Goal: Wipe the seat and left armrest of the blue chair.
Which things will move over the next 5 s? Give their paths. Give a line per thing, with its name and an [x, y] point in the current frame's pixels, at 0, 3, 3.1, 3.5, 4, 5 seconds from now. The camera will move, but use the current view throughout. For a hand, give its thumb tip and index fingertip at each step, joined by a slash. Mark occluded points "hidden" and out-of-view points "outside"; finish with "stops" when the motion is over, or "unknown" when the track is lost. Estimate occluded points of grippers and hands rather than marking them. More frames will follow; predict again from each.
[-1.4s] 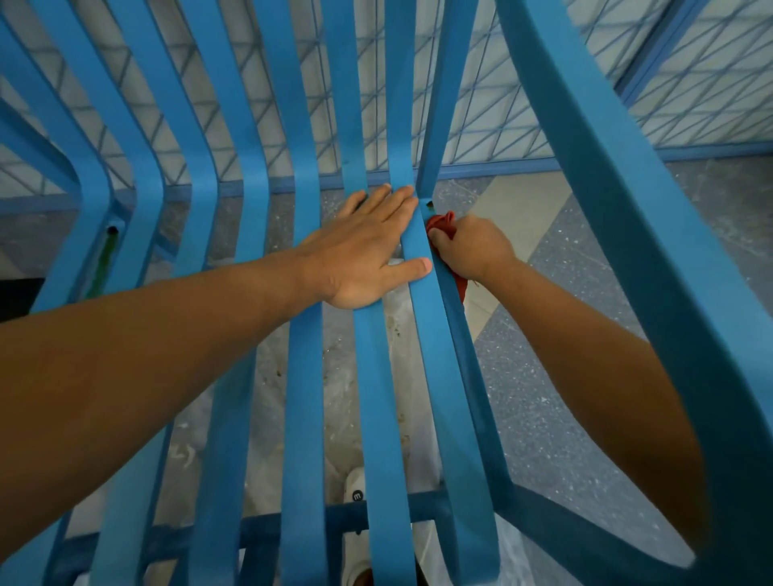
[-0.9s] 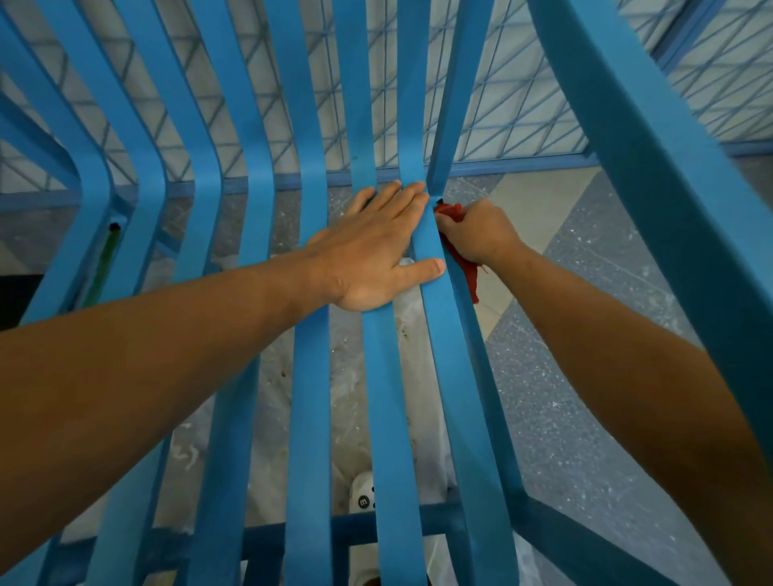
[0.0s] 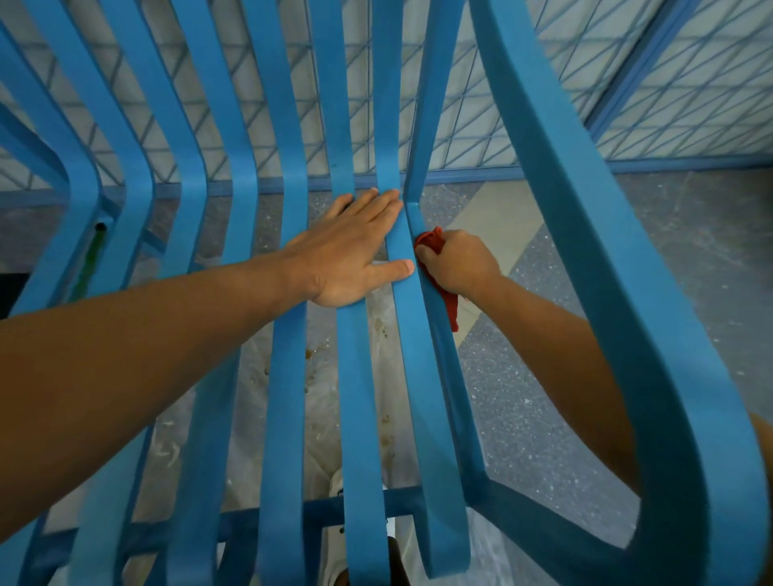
red cloth: [440, 275] hidden [436, 152] [424, 213] [431, 263] [497, 523]
left hand: [412, 261]/[399, 196] [412, 261]/[400, 195] [412, 260]/[401, 196] [412, 262]/[401, 197] [412, 263]/[401, 199] [455, 492]/[443, 392]

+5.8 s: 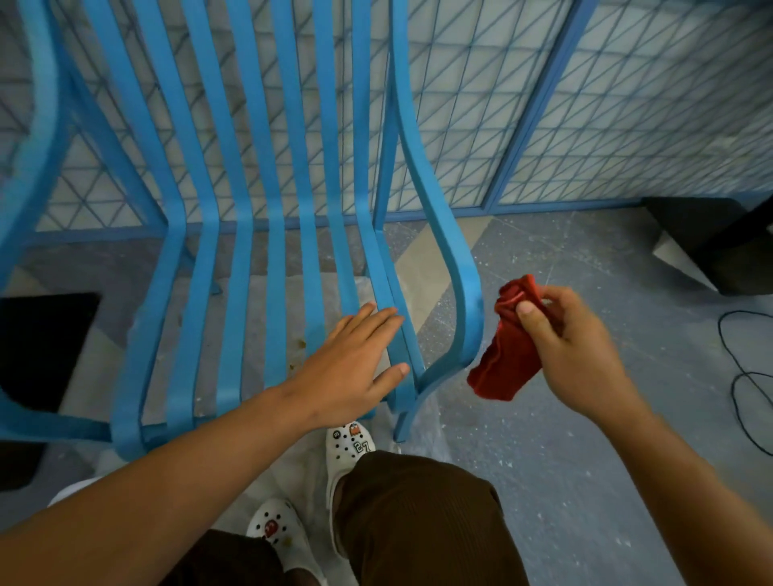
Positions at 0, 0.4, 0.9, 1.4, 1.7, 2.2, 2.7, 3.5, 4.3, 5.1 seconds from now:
red cloth: [510, 343] [378, 376] [135, 414] [59, 346] [41, 335] [4, 325] [36, 315] [28, 377] outside [34, 402]
left hand: [408, 362]/[401, 309] [370, 360]/[363, 272] [106, 404]/[106, 350] outside outside outside outside outside outside [49, 379]/[47, 372]
right hand: [525, 301]/[524, 289] [377, 328]/[399, 318] [146, 385]/[136, 359] [54, 323]/[61, 304] [32, 309]/[37, 293] [12, 326]/[17, 306] [48, 296]/[35, 276] [40, 351]/[38, 334] [72, 323]/[49, 304] [142, 361]/[160, 332]

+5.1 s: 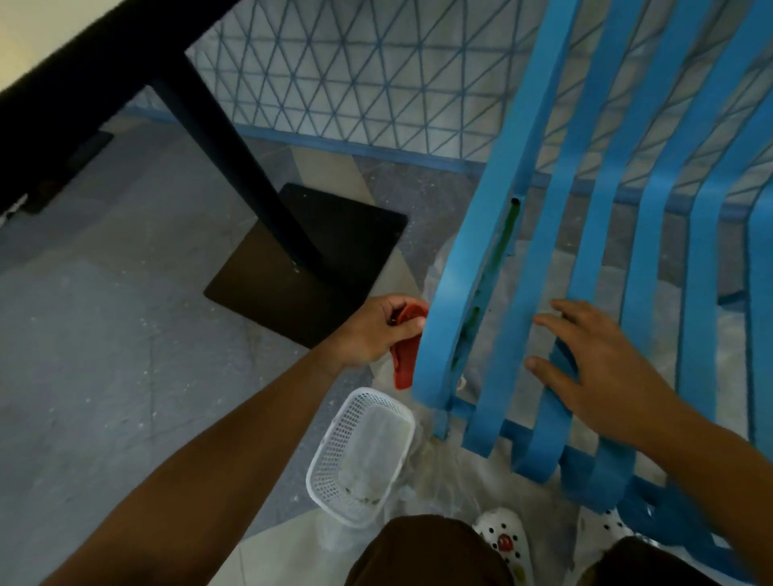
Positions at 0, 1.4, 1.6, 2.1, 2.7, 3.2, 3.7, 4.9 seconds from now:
red cloth: [408, 343] [427, 374] [431, 372] [434, 373] [422, 386] [440, 353] [437, 367] [450, 342]
left hand: [420, 325]/[427, 321] [453, 353]/[444, 353] [446, 359]/[447, 354] [446, 362]/[448, 350] [454, 366]/[453, 354] [465, 340]/[462, 333] [455, 360]/[453, 348] [471, 329]/[463, 321]
right hand: [529, 363]/[535, 324] [547, 345]/[551, 293] [546, 343]/[550, 291] [546, 345]/[549, 293] [545, 344]/[549, 293] [544, 334]/[551, 286] stops

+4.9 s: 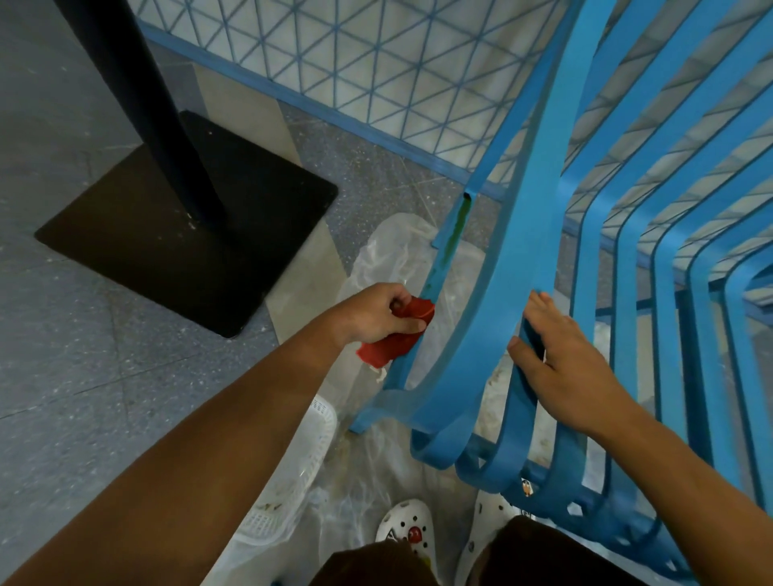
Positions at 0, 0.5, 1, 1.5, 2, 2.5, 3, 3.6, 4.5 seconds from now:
red cloth: [396, 336] [395, 338] [392, 337] [392, 331] [403, 318] [404, 315] [387, 342] [412, 298] [431, 269]
left hand: [421, 325]/[413, 315] [423, 326]/[414, 311] [416, 326]/[412, 317] [424, 309]/[415, 300] [435, 303]/[423, 299] [428, 296]/[419, 291] [420, 322]/[410, 314] [442, 273]/[429, 276] [455, 245]/[435, 254]
right hand: [511, 338]/[513, 288] [495, 334]/[489, 298] [491, 326]/[485, 277] [485, 280]/[486, 245] [489, 277]/[496, 228] [485, 279]/[491, 252] [485, 278]/[493, 254] [488, 278]/[492, 233] [486, 280]/[490, 244]

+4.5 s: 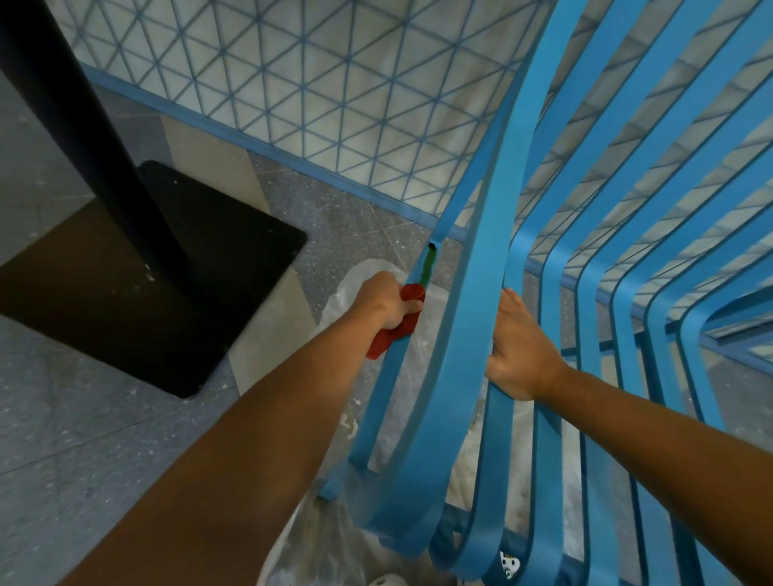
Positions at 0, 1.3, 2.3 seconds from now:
red cloth: [399, 323] [384, 331] [396, 313]
right hand: [451, 337]/[455, 298] [452, 337]/[458, 296] [451, 335]/[461, 279]

